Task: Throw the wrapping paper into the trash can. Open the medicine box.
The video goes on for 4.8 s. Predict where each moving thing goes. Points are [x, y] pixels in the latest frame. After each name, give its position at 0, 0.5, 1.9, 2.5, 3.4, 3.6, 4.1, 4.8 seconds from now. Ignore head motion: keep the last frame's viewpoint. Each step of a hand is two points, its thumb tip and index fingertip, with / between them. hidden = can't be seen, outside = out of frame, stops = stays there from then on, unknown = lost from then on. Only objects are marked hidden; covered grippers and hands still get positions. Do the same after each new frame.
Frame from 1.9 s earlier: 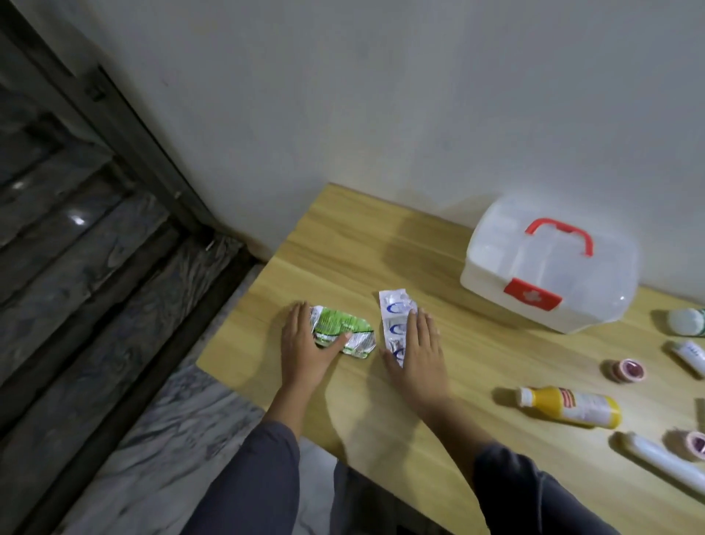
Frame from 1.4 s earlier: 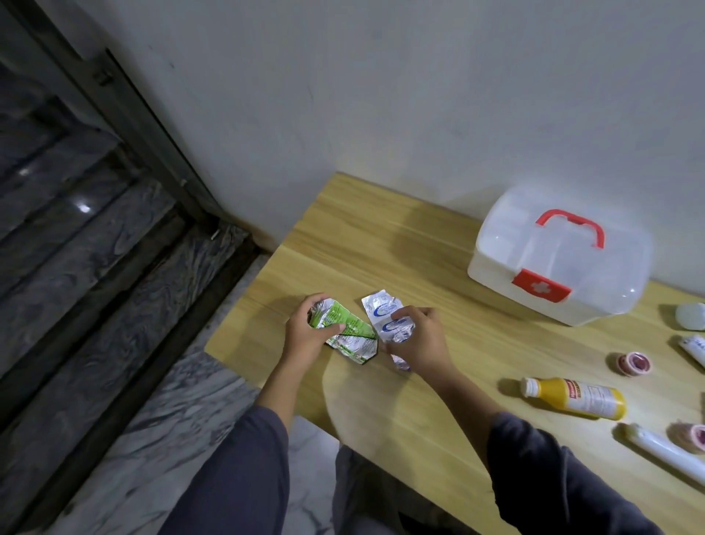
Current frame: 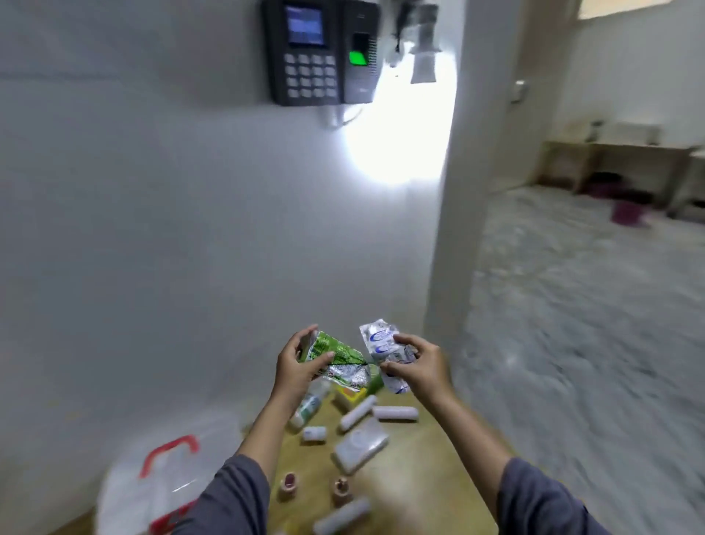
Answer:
green foil wrapper: [337, 359] [587, 465] hidden hidden hidden hidden hidden hidden
white and blue wrapper: [386, 351] [657, 503] outside outside hidden hidden hidden hidden
translucent medicine box with red handle: [165, 485] [165, 485] [165, 485] [165, 485] [165, 485] [165, 485] [165, 485] [177, 527]
left hand: [333, 357]/[320, 330] [587, 459]/[579, 427] outside outside/[656, 505] [254, 465]/[229, 422] [187, 506]/[153, 460] [162, 532]/[118, 484] outside/[112, 513]
right hand: [382, 372]/[392, 342] [652, 510]/[673, 495] outside outside [310, 452]/[312, 414] [236, 478]/[233, 434] [186, 531]/[174, 472] outside/[168, 522]

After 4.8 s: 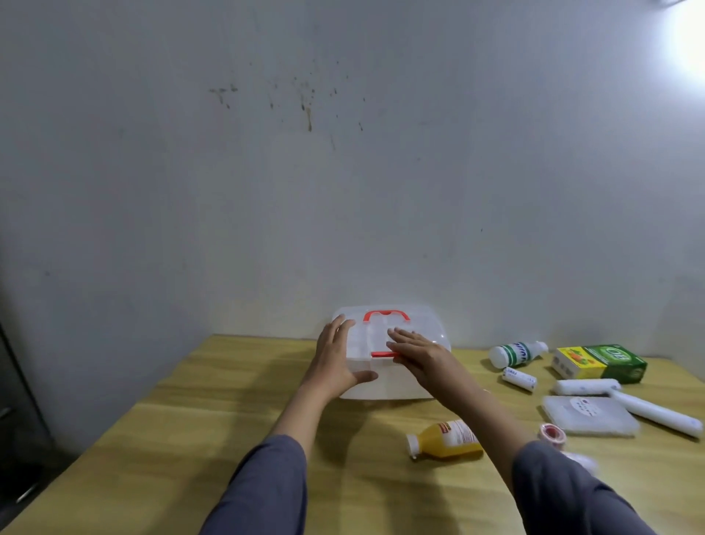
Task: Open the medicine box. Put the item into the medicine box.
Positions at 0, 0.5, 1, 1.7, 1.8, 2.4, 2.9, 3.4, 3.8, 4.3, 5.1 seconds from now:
translucent medicine box with red handle: [386, 352] [390, 360] [394, 350] [404, 356] [402, 354] [397, 351] stops
green and yellow carton: [599, 363] [599, 363] [599, 363] [599, 363] [599, 363] [599, 363] [599, 363] [557, 362] [540, 371] [542, 372] [443, 337]
left hand: [378, 369]/[349, 315] [382, 375]/[338, 324] [382, 372]/[343, 329] [389, 380]/[357, 335] [393, 377]/[354, 331] [389, 376]/[359, 332] stops
right hand: [395, 356]/[385, 337] [398, 338]/[390, 318] [396, 255]/[400, 250] [455, 306]/[450, 285] [452, 307]/[448, 285] [443, 298]/[440, 284] [556, 343]/[564, 334] [533, 377]/[533, 359] [514, 367]/[534, 360] [517, 371]/[540, 377] [446, 344]/[448, 316]

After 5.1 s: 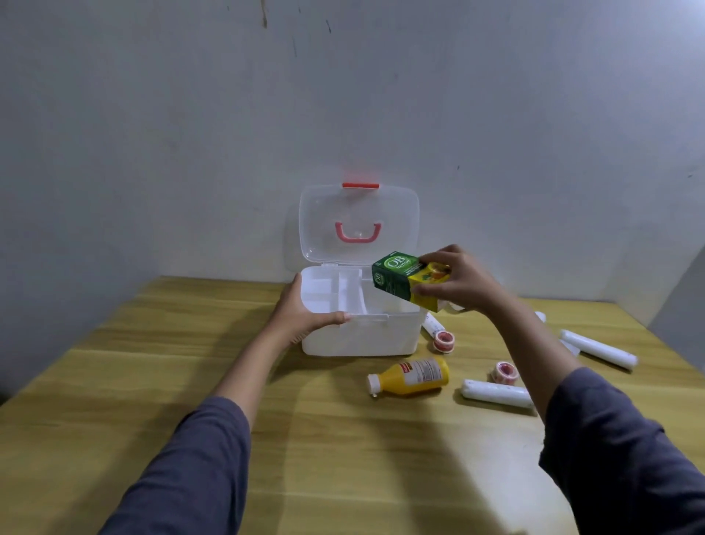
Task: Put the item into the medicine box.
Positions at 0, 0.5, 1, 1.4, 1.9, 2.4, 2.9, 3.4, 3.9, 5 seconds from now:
green and yellow carton: [411, 279] [402, 285] [381, 297] [373, 303] [390, 309] stops
flat white gauze packet: [569, 349] [569, 349] [569, 349] [569, 349] [569, 349] [552, 357] [557, 361] [498, 293] [386, 292] [374, 302]
right hand: [414, 287]/[418, 259] [408, 286]/[398, 260] [380, 310]/[373, 280] [378, 311]/[367, 291] [388, 298]/[384, 282] [513, 349]/[563, 349] [531, 359]/[566, 363] [486, 314]/[507, 279] [393, 307]/[389, 277] [383, 304]/[377, 288]

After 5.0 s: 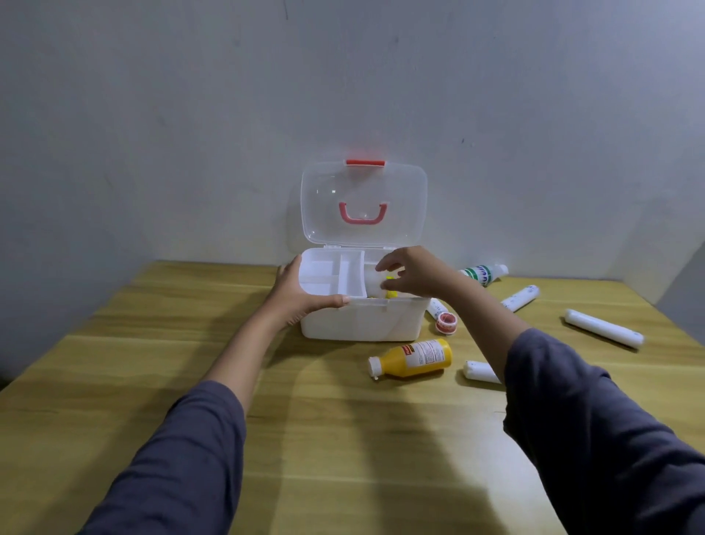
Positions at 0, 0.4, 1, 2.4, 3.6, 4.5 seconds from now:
yellow bottle with white cap: [412, 359] [412, 359] [402, 364] [381, 288] stops
white bottle with green label: [483, 275] [483, 275] [483, 275] [483, 275] [470, 297] [404, 265]
left hand: [348, 300]/[321, 254] [355, 302]/[320, 260] [352, 301]/[324, 263] [348, 298]/[319, 263] [349, 299]/[305, 259] [351, 300]/[318, 264]
right hand: [383, 285]/[377, 269] [391, 334]/[390, 320] [392, 376]/[383, 343] [419, 253]/[420, 243] [464, 304]/[478, 303] [387, 286]/[403, 262]

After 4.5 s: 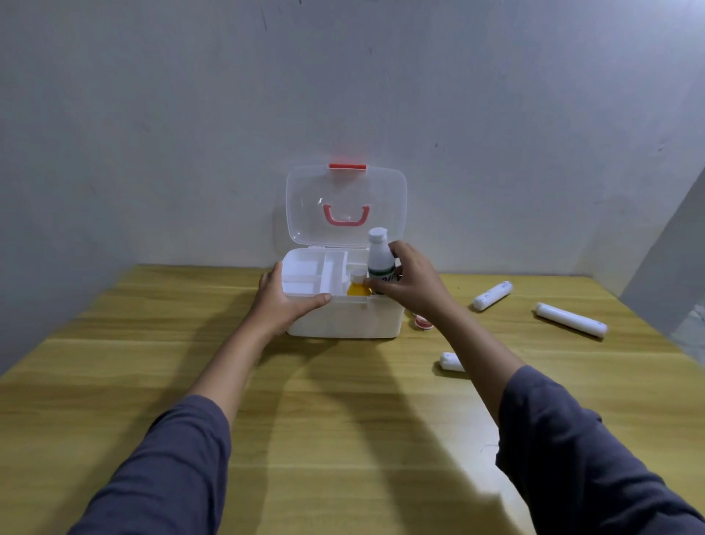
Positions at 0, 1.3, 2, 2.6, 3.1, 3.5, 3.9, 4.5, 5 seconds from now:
white bottle with green label: [381, 261] [387, 280] stops
long white bandage roll: [571, 320] [571, 320] [530, 312] [478, 287] [457, 282] [428, 217] [397, 238] stops
medium white bandage roll: [492, 296] [492, 296] [492, 296] [465, 290] [455, 281] [429, 208] [396, 230] [394, 237] [392, 237]
left hand: [331, 297]/[300, 263] [330, 296]/[301, 264] [328, 295]/[303, 266] [329, 298]/[293, 259] [332, 294]/[296, 263] [331, 296]/[295, 262] [328, 298]/[290, 260] stops
right hand: [365, 282]/[381, 259] [428, 266]/[433, 258] [516, 318]/[513, 306] [461, 292]/[458, 276] [453, 286]/[451, 271] [424, 205]/[420, 193] [393, 230]/[395, 221] [389, 240]/[398, 237] [381, 245]/[396, 231]

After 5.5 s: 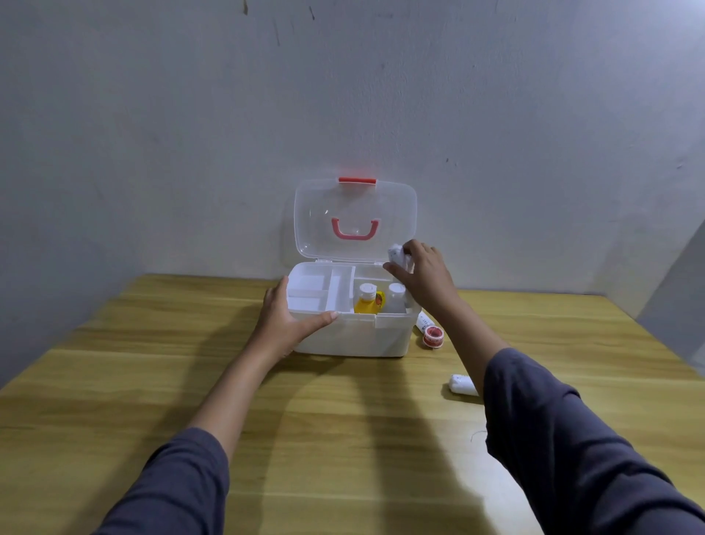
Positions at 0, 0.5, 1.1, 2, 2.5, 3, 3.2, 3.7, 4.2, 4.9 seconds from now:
long white bandage roll: [398, 258] [407, 258] [404, 279] hidden hidden hidden hidden hidden hidden hidden
medium white bandage roll: [397, 256] [407, 256] [404, 279] hidden hidden hidden hidden hidden hidden hidden
thick white bandage roll: [464, 385] [464, 385] [464, 385] [470, 349] [473, 333] [427, 311] [432, 312] [415, 245] [311, 297] [316, 301]
small white bandage roll: [424, 321] [424, 321] [424, 321] [424, 321] [424, 321] [423, 318] [430, 314] [410, 245] [298, 298] [298, 300]
right hand: [385, 263]/[401, 257] [397, 261]/[403, 252] [404, 286]/[395, 279] [452, 380]/[445, 364] [468, 329]/[465, 331] [411, 317]/[423, 318] [423, 317]/[433, 313] [402, 252]/[412, 230] [303, 308]/[289, 284] [301, 300]/[304, 280]

